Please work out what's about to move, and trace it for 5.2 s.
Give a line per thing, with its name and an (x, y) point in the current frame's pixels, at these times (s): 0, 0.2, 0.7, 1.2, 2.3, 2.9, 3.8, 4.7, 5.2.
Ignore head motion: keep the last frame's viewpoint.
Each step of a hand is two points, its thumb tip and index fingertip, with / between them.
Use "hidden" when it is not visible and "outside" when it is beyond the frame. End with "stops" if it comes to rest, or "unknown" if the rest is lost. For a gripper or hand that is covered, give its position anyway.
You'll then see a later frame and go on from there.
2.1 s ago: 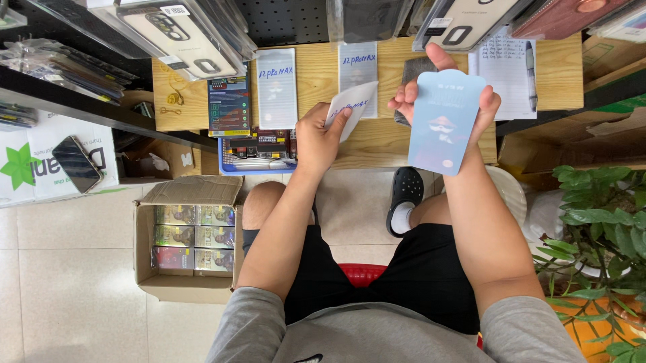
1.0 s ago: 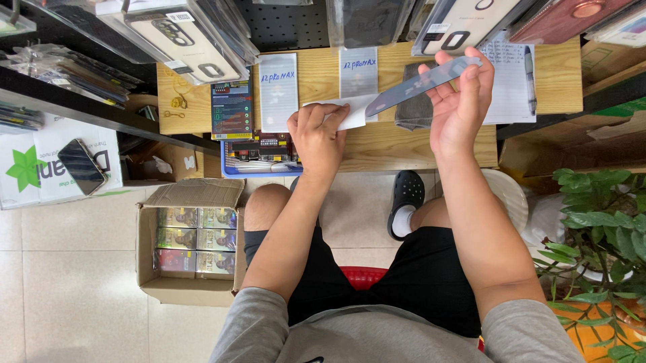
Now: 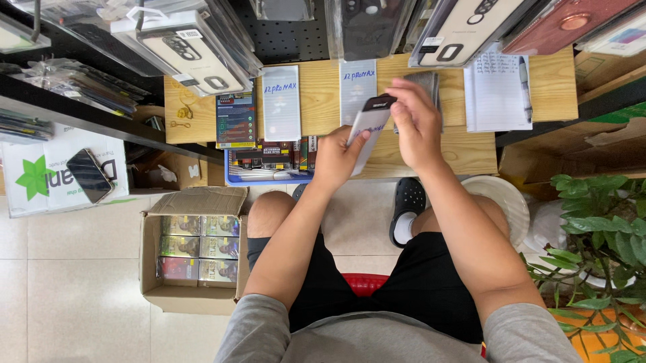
white sleeve marked 12 Pro Max: (366, 136) (357, 145) (338, 121) (349, 113) (338, 110) (354, 114) (347, 112) (350, 99) (348, 97)
left hand: (364, 135)/(363, 140) (362, 125)/(361, 140) (333, 113)/(329, 107) (344, 121)/(320, 109) (311, 110)/(300, 95) (352, 124)/(319, 108) (318, 108)/(305, 94) (300, 113)/(297, 106) (301, 126)/(271, 116)
right hand: (396, 102)/(386, 89) (371, 119)/(368, 109) (350, 154)/(350, 143) (364, 115)/(387, 109) (372, 112)/(399, 77) (364, 117)/(387, 105) (382, 111)/(381, 115) (364, 132)/(357, 122) (358, 134)/(359, 126)

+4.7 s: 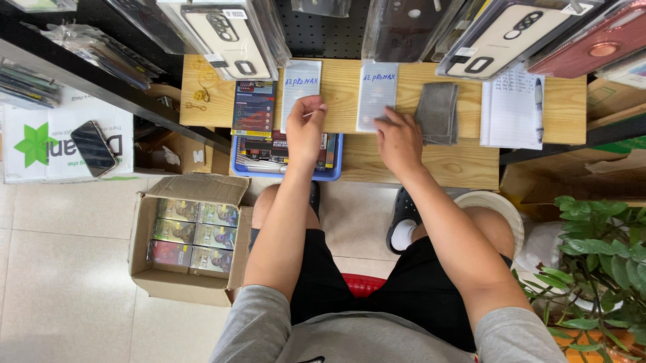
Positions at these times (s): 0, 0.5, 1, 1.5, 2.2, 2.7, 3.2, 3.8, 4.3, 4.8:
white sleeve marked 12 Pro Max: (378, 97) (379, 95) (398, 92) stops
white sleeve marked 12 Pro Max: (301, 91) (301, 91) (302, 90) (302, 92) (354, 136) (369, 132) (354, 130) (409, 187) (407, 192) (388, 213)
tempered glass screen protector with printed backing: hidden hidden hidden hidden hidden (368, 79) (348, 75) (425, 133) (455, 126) (385, 160)
left hand: (322, 107)/(320, 99) (318, 120)/(291, 107) (311, 126)/(289, 111) (293, 119)/(287, 109) (334, 115)/(346, 105) (345, 103)/(396, 120) (322, 105)/(377, 120) (382, 145)/(430, 185) (393, 152)/(437, 181) (367, 128)/(412, 140)
right hand: (380, 134)/(374, 123) (374, 134)/(377, 126) (365, 150)/(364, 140) (363, 157)/(362, 147) (354, 164)/(348, 173) (359, 163)/(356, 158) (366, 163)/(365, 158) (470, 131)/(430, 92) (513, 89)/(480, 70) (424, 113)/(399, 97)

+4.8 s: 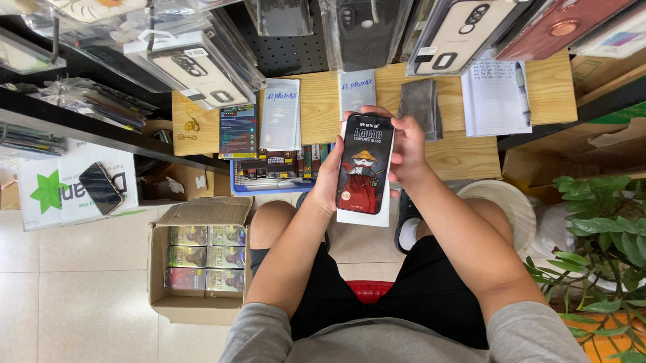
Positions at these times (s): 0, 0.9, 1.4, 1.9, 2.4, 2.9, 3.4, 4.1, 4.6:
white sleeve marked 12 Pro Max: (362, 217) (353, 203) (329, 191) (337, 200) (336, 200) (339, 198) (343, 197) stops
tempered glass screen protector with printed backing: (364, 163) (352, 152) (324, 138) (346, 153) (350, 154) (347, 149) (307, 130) (352, 150) (347, 148)
left hand: (340, 135)/(386, 141) (326, 132)/(367, 132) (296, 122)/(336, 119) (329, 128)/(359, 129) (337, 127)/(365, 127) (325, 125)/(361, 127) (276, 117)/(326, 110) (334, 126)/(350, 128) (329, 127)/(358, 123)
right hand: (398, 113)/(371, 100) (373, 137)/(359, 106) (332, 195)/(311, 163) (355, 154)/(340, 117) (355, 151)/(345, 109) (335, 168)/(326, 132) (317, 211)/(298, 184) (353, 157)/(344, 114) (360, 141)/(356, 97)

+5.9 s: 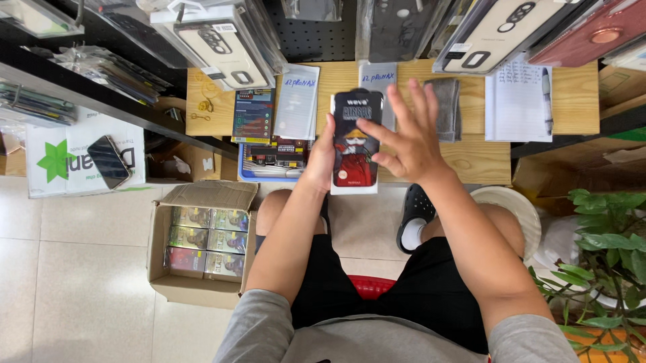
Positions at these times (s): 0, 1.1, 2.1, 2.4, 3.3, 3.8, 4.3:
white sleeve marked 12 Pro Max: (354, 190) (359, 191) (341, 185) (350, 194) (352, 192) (363, 195) (376, 188)
tempered glass screen protector with printed backing: (356, 138) (361, 142) (340, 132) (357, 144) (369, 146) (364, 144) (359, 141)
left hand: (331, 113)/(364, 118) (332, 121)/(374, 125) (314, 107)/(355, 112) (332, 119)/(376, 126) (351, 128)/(382, 141) (336, 124)/(379, 126) (334, 116)/(376, 117)
right hand: (375, 158)/(356, 122) (383, 142)/(378, 93) (365, 174)/(345, 147) (388, 153)/(373, 119) (396, 140)/(385, 100) (395, 136)/(392, 97) (395, 148)/(382, 102)

